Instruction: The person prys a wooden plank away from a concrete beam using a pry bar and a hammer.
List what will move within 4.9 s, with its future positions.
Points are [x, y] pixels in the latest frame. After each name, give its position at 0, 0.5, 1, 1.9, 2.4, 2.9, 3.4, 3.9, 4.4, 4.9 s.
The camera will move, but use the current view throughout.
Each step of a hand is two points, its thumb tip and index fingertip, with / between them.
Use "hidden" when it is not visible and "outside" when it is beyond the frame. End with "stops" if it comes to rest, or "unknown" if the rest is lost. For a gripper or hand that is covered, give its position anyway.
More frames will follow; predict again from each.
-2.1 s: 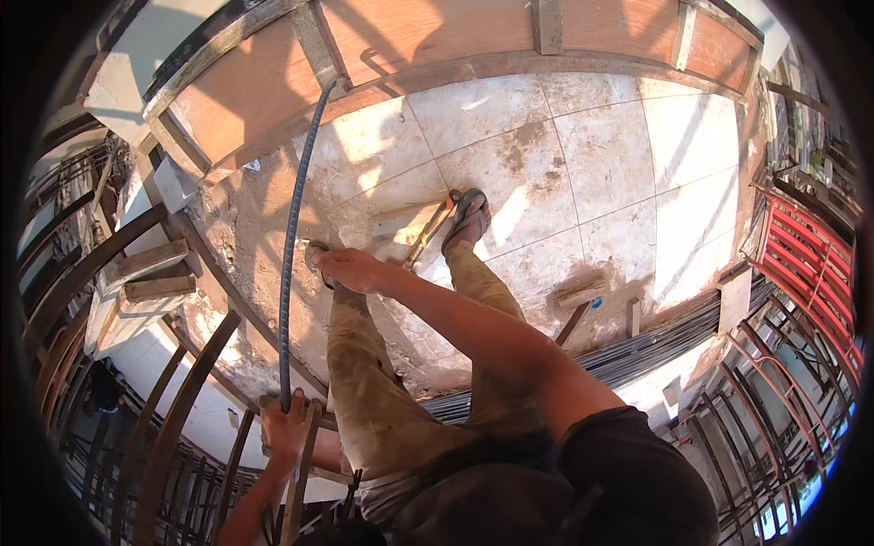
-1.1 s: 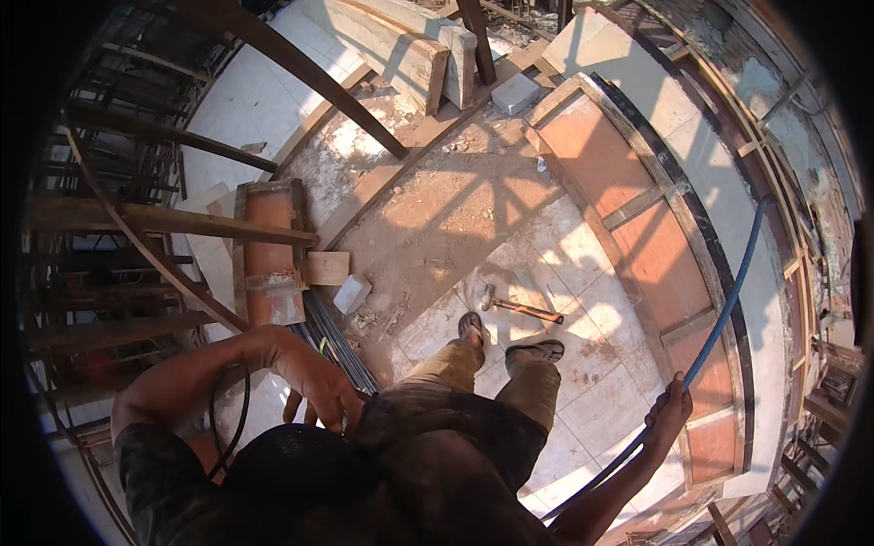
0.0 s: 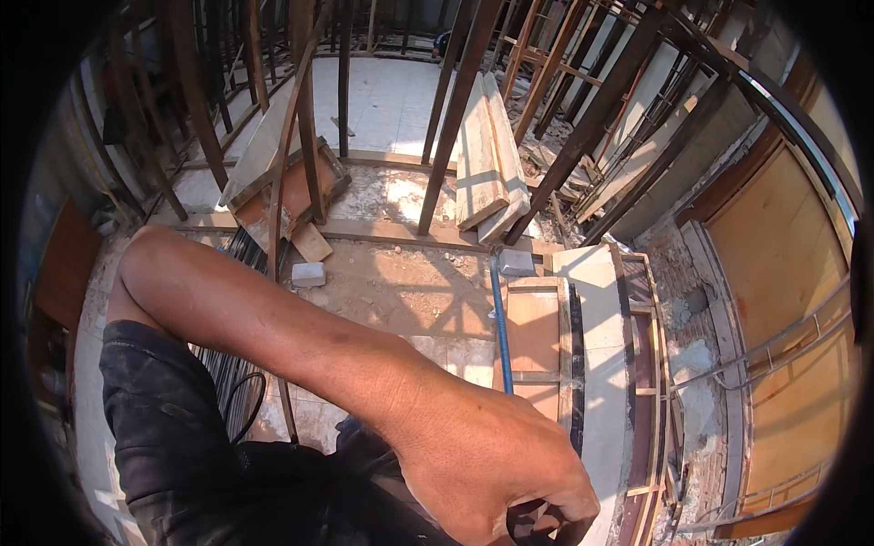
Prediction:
blue steel pry bar: [505, 362] [533, 353] [517, 377] [486, 419] [443, 460] [443, 419] [438, 419] [432, 430] [427, 439] [428, 426]
left hand: outside/[547, 535] outside outside [520, 331]/[514, 338] [358, 456]/[353, 435] [347, 454]/[343, 435] [337, 447]/[332, 432] [373, 377]/[376, 363] [389, 378]/[400, 369] [400, 383]/[395, 375]
right hand: [502, 422]/[506, 439] [498, 436]/[498, 451] [513, 432]/[513, 445] [485, 438]/[484, 444] [445, 467]/[447, 475] [439, 419]/[439, 426] [435, 416]/[433, 422] [432, 434]/[431, 438] [427, 451]/[429, 451] [429, 437]/[431, 438]

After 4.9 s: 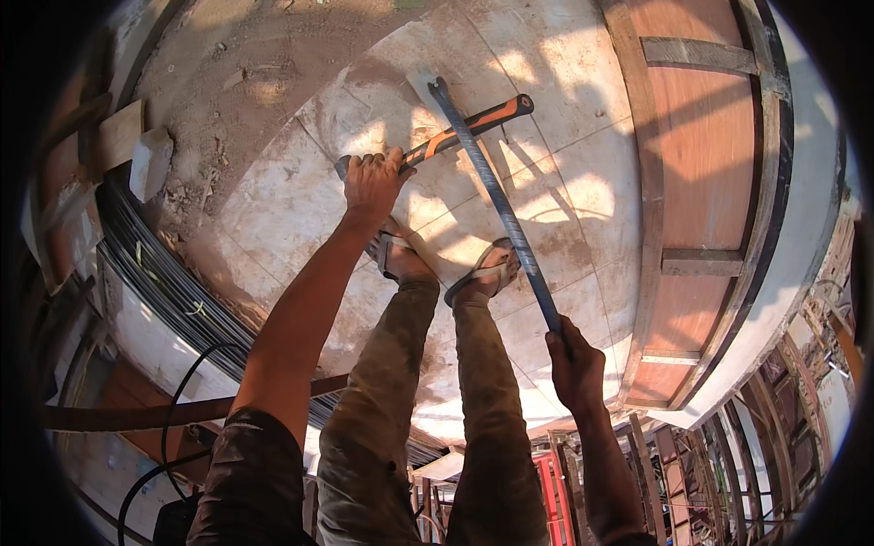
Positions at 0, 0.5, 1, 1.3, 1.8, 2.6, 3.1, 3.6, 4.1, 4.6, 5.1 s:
blue steel pry bar: [538, 287] [553, 265] [534, 254] [544, 245] [533, 238] [568, 218] [566, 204] [531, 204] [542, 190] [562, 197] [525, 183]
hammer with orange and black handle: [440, 142] [428, 109] [444, 104] [430, 102] [457, 95] [471, 79] [492, 71] [499, 74] [518, 71] [501, 64] [499, 62]
left hand: [414, 169]/[394, 160] [405, 128]/[383, 121] [425, 132]/[400, 134] [419, 126]/[394, 124] [422, 123]/[411, 118] [431, 99]/[422, 94] [453, 90]/[446, 83] [468, 99]/[453, 95] [478, 95]/[464, 87] [459, 86]/[451, 78] [465, 91]/[450, 88]
right hand: [553, 335]/[556, 320] [576, 315]/[572, 298] [550, 311]/[558, 289] [561, 297]/[568, 274] [541, 300]/[553, 280] [584, 278]/[591, 260] [576, 265]/[589, 246] [535, 264]/[547, 248] [542, 250]/[553, 236] [569, 251]/[582, 235] [527, 238]/[536, 231]

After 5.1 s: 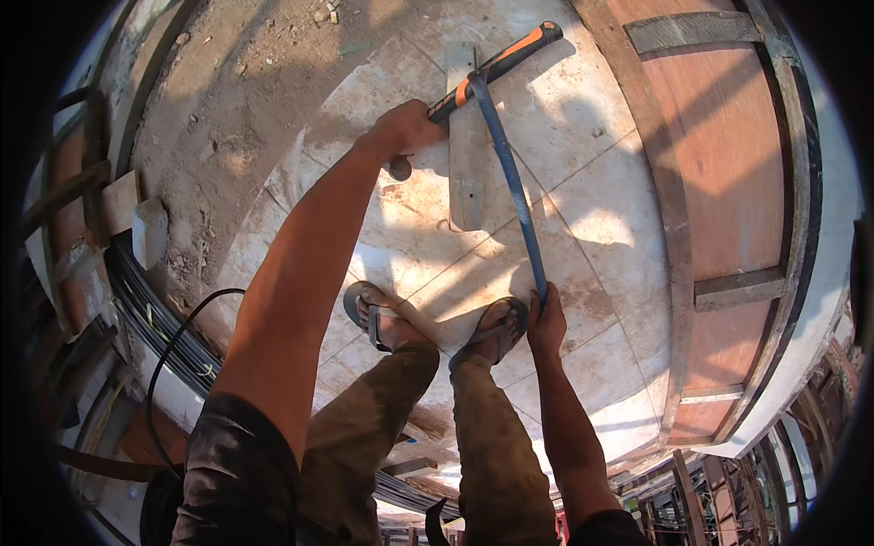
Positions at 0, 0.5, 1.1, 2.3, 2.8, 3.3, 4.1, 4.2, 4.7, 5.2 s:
blue steel pry bar: [527, 229] [569, 346] [596, 487] [683, 492] hidden hidden hidden hidden hidden hidden
hammer with orange and black handle: [464, 91] [268, 171] [234, 221] stops
left hand: [437, 133]/[421, 132] [294, 209]/[285, 215] unknown
right hand: [535, 294]/[545, 284] [564, 405]/[559, 434] [579, 515]/[568, 524] [665, 507]/[651, 506] unknown

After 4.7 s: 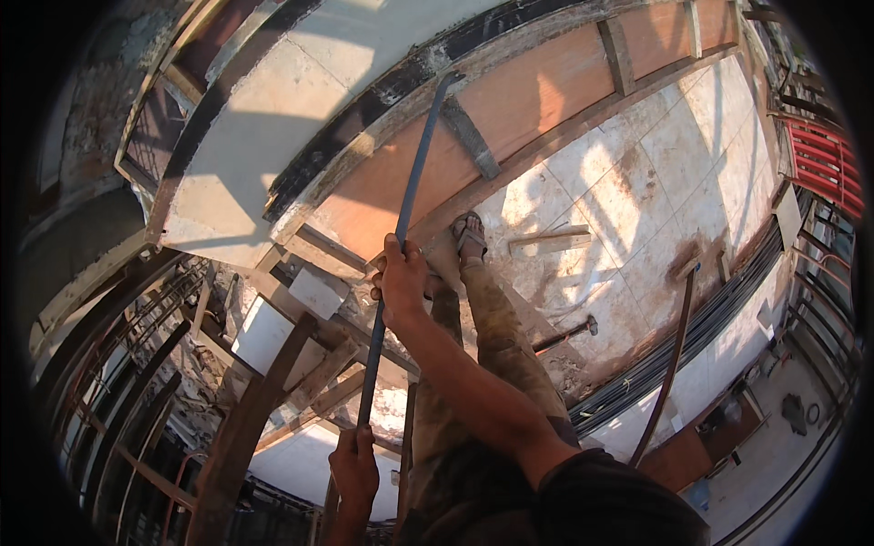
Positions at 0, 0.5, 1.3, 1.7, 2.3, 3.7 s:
blue steel pry bar: [397, 246] [364, 232] [367, 237] [384, 247] [370, 244] [387, 236]
short wooden block: [549, 240] [549, 240] [518, 203] [457, 157] [449, 152] [459, 138]
left hand: [363, 428]/[370, 442] [325, 443]/[337, 463] [333, 462]/[339, 489] [322, 474]/[323, 493] [317, 445]/[322, 475] [326, 446]/[327, 475]
right hand: [390, 237]/[387, 251] [528, 242]/[530, 256] [518, 243]/[535, 227] [475, 208]/[488, 174] [473, 198]/[485, 163] [483, 183]/[494, 150]

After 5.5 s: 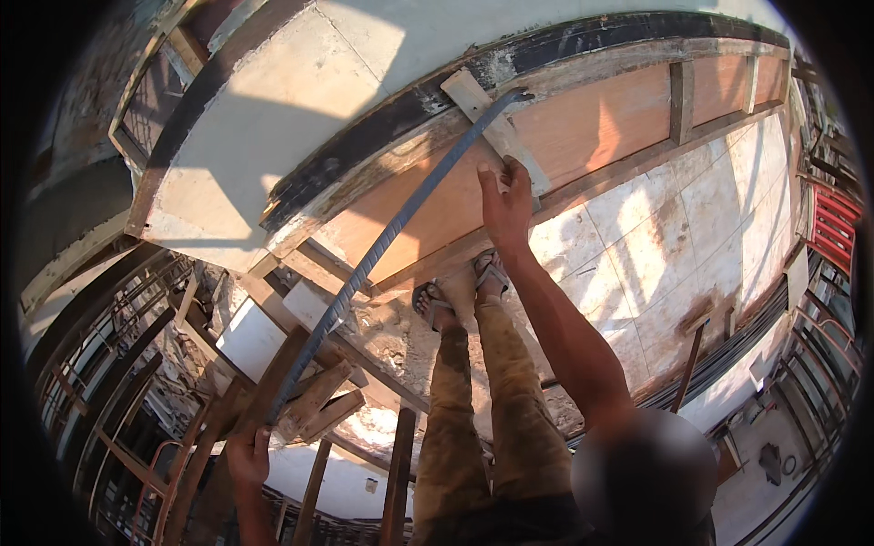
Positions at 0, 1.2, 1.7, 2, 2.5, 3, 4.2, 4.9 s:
blue steel pry bar: [378, 248] [499, 271] [595, 330] [638, 309] [728, 253] [731, 209] [714, 187] [709, 229]
left hand: [265, 429]/[262, 440] [380, 409]/[371, 399] [410, 421]/[392, 412] [499, 402]/[482, 395] [685, 355]/[659, 363] [716, 322]/[692, 343] [754, 294]/[747, 322] [747, 328]/[743, 353]
right hand: [476, 173]/[500, 159] [502, 253]/[490, 300] [607, 309]/[598, 331] [660, 293]/[651, 321] [778, 257]/[748, 239] [801, 181]/[783, 168] [747, 107]/[752, 95] [673, 7]/[669, 6]

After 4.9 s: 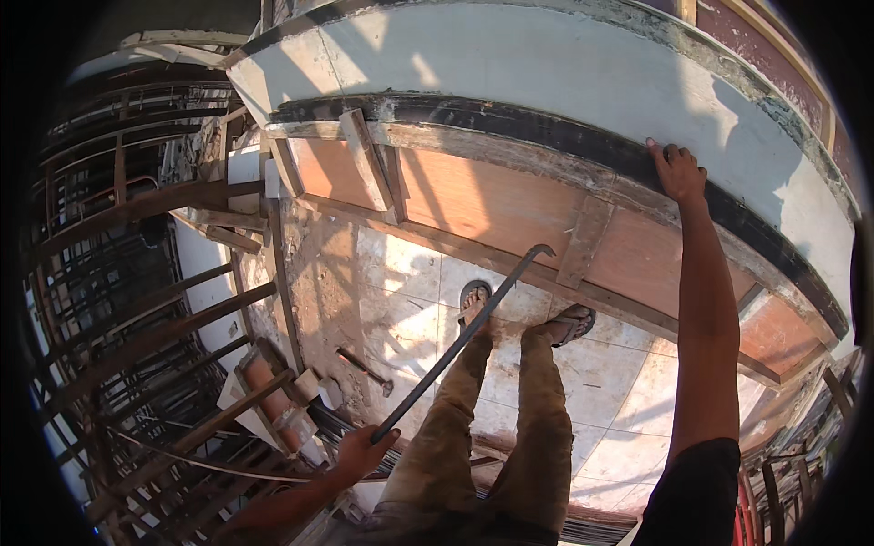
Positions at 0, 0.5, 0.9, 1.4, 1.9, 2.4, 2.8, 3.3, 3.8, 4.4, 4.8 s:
blue steel pry bar: [457, 345] [422, 347] [409, 336] [401, 324] [437, 335] [409, 342] [390, 334] [415, 333] [487, 271] [447, 285] [462, 286]
left hand: [389, 431]/[374, 444] [368, 428]/[354, 437] [362, 424]/[352, 434] [359, 421]/[350, 429] [383, 433]/[375, 442] [369, 430]/[360, 440] [353, 424]/[347, 434] [366, 430]/[358, 438] [390, 391]/[375, 403] [383, 404]/[374, 412] [408, 409]/[398, 426]
right hand: [643, 145]/[664, 152] [632, 166]/[670, 151] [630, 191]/[646, 234] [622, 146]/[667, 152] [542, 149]/[574, 115] [559, 174]/[568, 109] [538, 160]/[569, 123] [637, 165]/[670, 193] [695, 226]/[675, 255] [683, 165]/[724, 176] [644, 162]/[664, 152]

